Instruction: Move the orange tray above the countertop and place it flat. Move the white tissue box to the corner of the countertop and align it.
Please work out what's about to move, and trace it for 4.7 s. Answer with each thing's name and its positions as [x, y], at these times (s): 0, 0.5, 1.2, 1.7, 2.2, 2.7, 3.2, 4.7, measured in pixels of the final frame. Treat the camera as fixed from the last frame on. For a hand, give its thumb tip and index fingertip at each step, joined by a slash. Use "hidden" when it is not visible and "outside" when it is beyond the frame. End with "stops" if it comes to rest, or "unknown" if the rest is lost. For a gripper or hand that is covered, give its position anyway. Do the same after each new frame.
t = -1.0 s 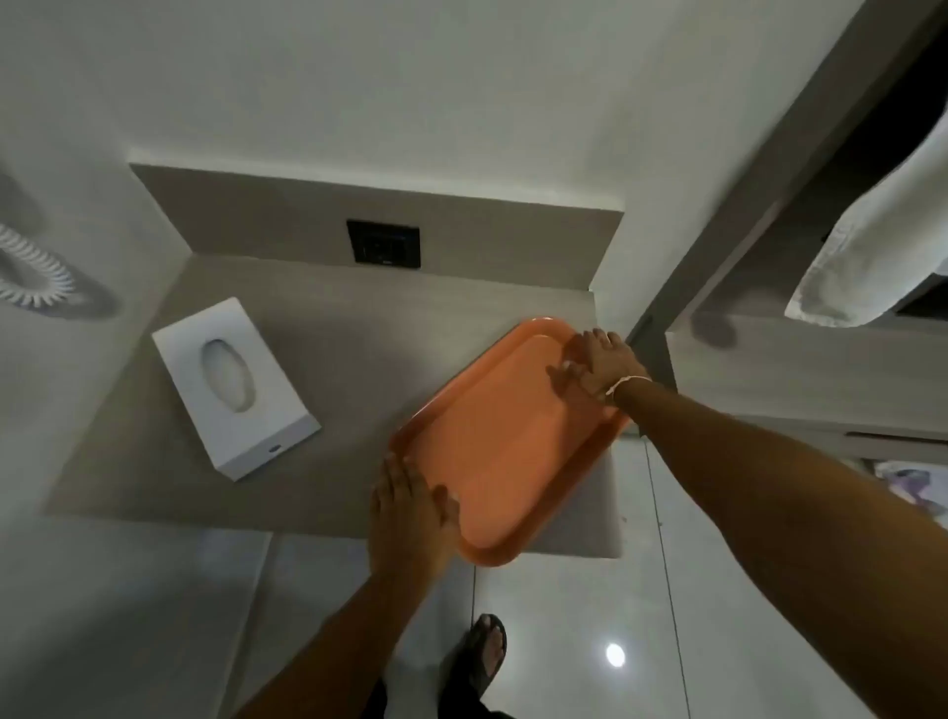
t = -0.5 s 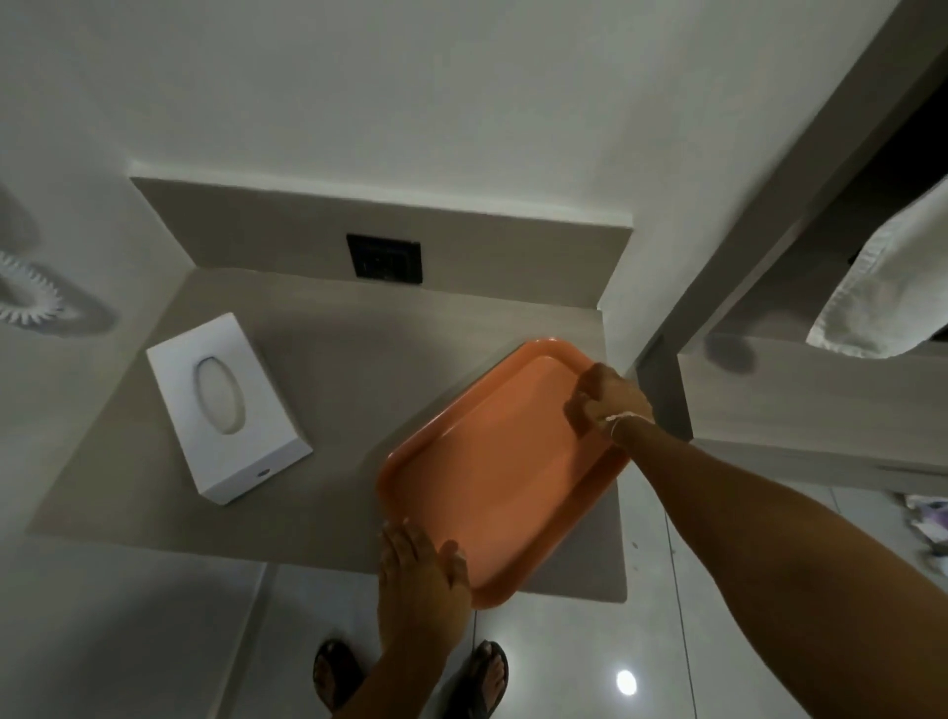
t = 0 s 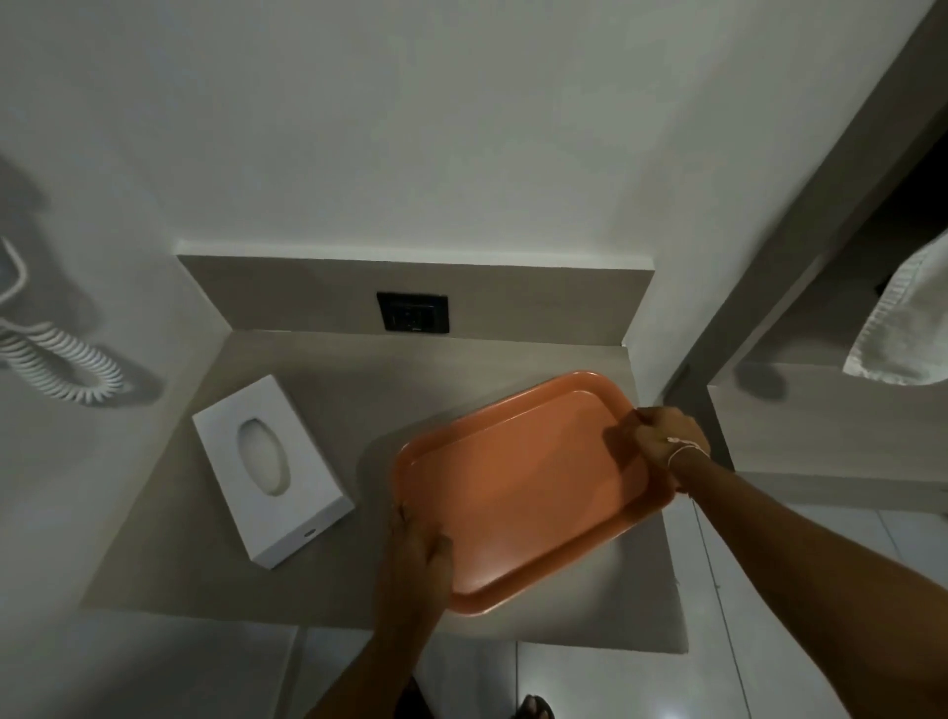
orange plastic tray: [530, 489] [469, 417] [458, 404] [456, 398] stops
white tissue box: [271, 468] [271, 468] [271, 468] [271, 468] [271, 468] [271, 468] [264, 460] [225, 380]
left hand: [444, 535]/[430, 520] [367, 390]/[369, 383] [372, 387]/[365, 373] [427, 473]/[403, 431] [429, 476]/[402, 428] [315, 454]/[277, 414] [261, 492]/[218, 469] [183, 392]/[185, 371]
right hand: [628, 420]/[624, 426] [580, 410]/[574, 416] [556, 396]/[556, 389] [479, 480]/[497, 436] [476, 474]/[495, 429] [368, 447]/[378, 396] [286, 470]/[286, 426] [228, 411]/[251, 368]

